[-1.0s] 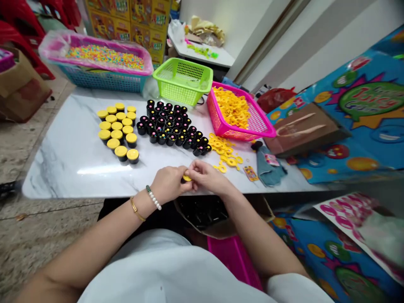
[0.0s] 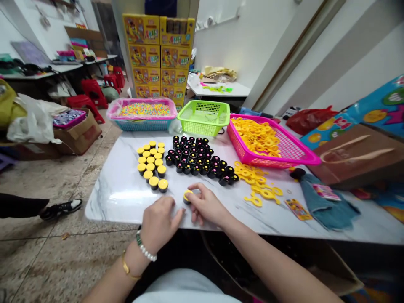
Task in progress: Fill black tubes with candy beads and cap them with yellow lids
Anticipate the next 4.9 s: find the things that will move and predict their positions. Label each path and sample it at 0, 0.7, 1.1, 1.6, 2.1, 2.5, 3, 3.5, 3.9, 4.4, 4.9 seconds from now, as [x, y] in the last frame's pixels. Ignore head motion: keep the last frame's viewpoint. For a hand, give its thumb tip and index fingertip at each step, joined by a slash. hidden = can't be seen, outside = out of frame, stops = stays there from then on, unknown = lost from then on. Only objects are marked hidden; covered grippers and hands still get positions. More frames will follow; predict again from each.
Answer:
black candy tube: [187, 200] [132, 170] stops
yellow lid: [187, 195] [131, 166] stops
black candy tube: hidden hidden hidden [223, 175] [197, 197] [194, 203] [199, 204] stops
yellow lid: [256, 201] [256, 201] [240, 210] [228, 214] [220, 197] [198, 201] [199, 200] [199, 199] [200, 197] [200, 201] [201, 203]
left hand: [182, 209]/[177, 207] [166, 201]/[157, 207] [215, 191]/[218, 182] [225, 185]/[225, 186] [195, 203]/[199, 192] [202, 206]/[201, 202] [203, 206]/[198, 204] [203, 207]/[197, 201] [201, 208]/[197, 202] [199, 208]/[197, 204] [200, 200]/[200, 202]
right hand: [183, 195]/[187, 191] [202, 192]/[200, 190] [247, 216]/[236, 206] [238, 220]/[227, 215] [217, 203]/[220, 202] [200, 198]/[204, 200] [200, 195]/[205, 198] [197, 195]/[203, 198] [201, 191]/[207, 196] [199, 193]/[204, 197] [201, 193]/[204, 199]

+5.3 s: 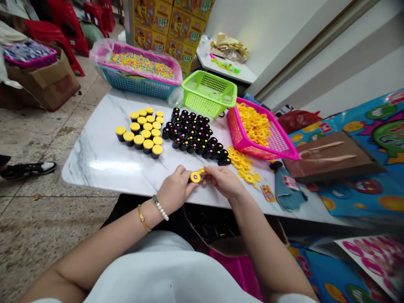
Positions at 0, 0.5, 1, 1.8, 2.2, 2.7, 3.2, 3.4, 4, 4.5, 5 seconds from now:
black candy tube: [193, 178] [193, 179] [157, 156] [163, 155] stops
yellow lid: [196, 177] [195, 177] [158, 151] [165, 150] stops
black candy tube: hidden hidden [230, 160] [220, 163] [186, 167] [183, 174] [182, 177] [183, 177] [180, 181] stops
yellow lid: hidden hidden hidden hidden [264, 174] [250, 180] [229, 174] [216, 170] [184, 180] stops
left hand: [195, 183]/[194, 178] [194, 182]/[191, 180] [161, 165]/[153, 156] [165, 158]/[155, 159] [189, 176]/[179, 160] [186, 178]/[182, 171] [184, 182]/[182, 174] [185, 182]/[183, 175] [185, 185]/[183, 179] stops
right hand: [204, 166]/[199, 176] [190, 176]/[193, 175] [161, 149]/[163, 152] [218, 166]/[220, 162] [200, 170]/[202, 161] [236, 176]/[237, 169] [224, 176]/[224, 169] [201, 189]/[208, 171] [186, 179]/[184, 176] [184, 172]/[185, 173] [186, 171]/[190, 175]

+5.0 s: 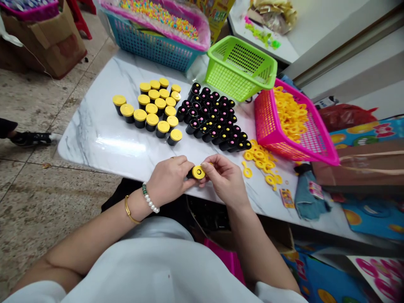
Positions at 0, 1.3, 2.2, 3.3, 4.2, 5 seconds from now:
black candy tube: [193, 173] [197, 174] [191, 175] [159, 144] stops
yellow lid: [198, 172] [202, 173] [197, 176] [160, 138] stops
black candy tube: hidden hidden hidden hidden [196, 164] [198, 174]
yellow lid: hidden hidden hidden [276, 141] [238, 172] [217, 181]
left hand: [198, 180]/[192, 173] [198, 167]/[196, 179] [195, 182]/[195, 177] [193, 157]/[188, 132] [195, 166]/[193, 155] [197, 180]/[198, 171]
right hand: [201, 163]/[204, 168] [200, 169]/[201, 165] [199, 172]/[192, 162] [280, 148]/[274, 144] [238, 172]/[241, 169] [215, 179]/[211, 175]

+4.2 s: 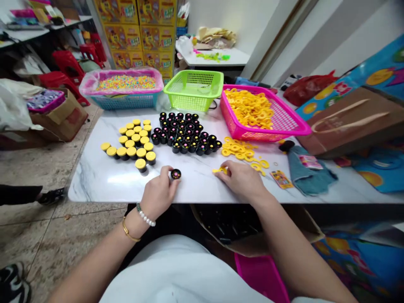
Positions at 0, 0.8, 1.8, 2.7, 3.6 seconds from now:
black candy tube: [175, 175] [183, 184] [180, 186] [180, 185] [184, 188]
yellow lid: [220, 171] [193, 185] [181, 185] [183, 183] [186, 185]
left hand: [174, 177]/[171, 169] [181, 189]/[180, 180] [179, 176]/[178, 184] [183, 188]/[180, 186] [183, 189]/[185, 185]
right hand: [219, 171]/[223, 168] [187, 182]/[187, 181] [177, 176]/[184, 179] [175, 176]/[184, 180] [177, 182]/[185, 178]

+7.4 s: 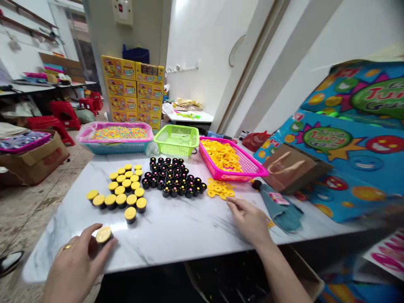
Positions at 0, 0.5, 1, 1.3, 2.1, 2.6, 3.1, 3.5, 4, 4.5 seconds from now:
black candy tube: [105, 239] [105, 224] stops
yellow lid: [104, 234] [102, 220] stops
black candy tube: [166, 192] [166, 192] [167, 192] [167, 208] [171, 233] [170, 229] [169, 229] [173, 228] [172, 235] [168, 237]
yellow lid: hidden [208, 212] [193, 229] [194, 256] [173, 228] [174, 229] [174, 226] [175, 226] [174, 232] [169, 233]
left hand: [114, 238]/[101, 228] [150, 235]/[144, 220] [169, 196]/[164, 187] [170, 210]/[167, 205] [170, 239]/[173, 231] [176, 229]/[178, 231] [174, 239]/[177, 229] [171, 223]/[176, 242] [173, 237]/[177, 228] [168, 234]/[168, 226]
right hand: [229, 201]/[226, 198] [208, 218]/[205, 211] [194, 255]/[193, 232] [200, 247]/[195, 250] [173, 219]/[174, 219] [169, 219]/[174, 225] [170, 224]/[179, 223] [170, 224]/[180, 224] [179, 225]/[177, 223] [184, 222]/[183, 220]

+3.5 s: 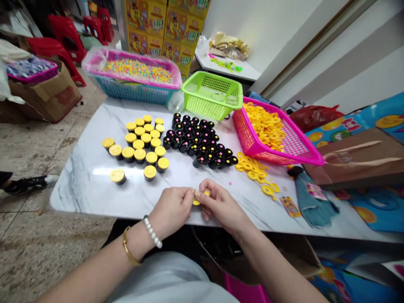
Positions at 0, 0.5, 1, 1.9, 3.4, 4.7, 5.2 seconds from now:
black candy tube: [110, 149] [110, 149] [110, 149] [110, 149] [110, 149] [118, 142] [114, 141]
yellow lid: [109, 143] [109, 143] [109, 143] [109, 143] [109, 143] [115, 135] [110, 134]
black candy tube: [194, 200] [192, 207] [188, 208] [163, 186] [163, 186] [154, 173] [155, 174]
yellow lid: [197, 199] [195, 205] [188, 204] [163, 180] [166, 180] [154, 167] [155, 168]
left hand: [193, 195]/[195, 214] [193, 210]/[198, 201] [188, 205]/[188, 197] [167, 187]/[159, 180] [128, 192]/[106, 173] [125, 138]/[124, 136] [112, 140]/[105, 132]
right hand: [193, 197]/[201, 197] [206, 202]/[198, 196] [207, 197]/[204, 193] [270, 199]/[265, 196] [156, 192]/[166, 166] [145, 176]/[153, 158] [146, 174]/[153, 158]

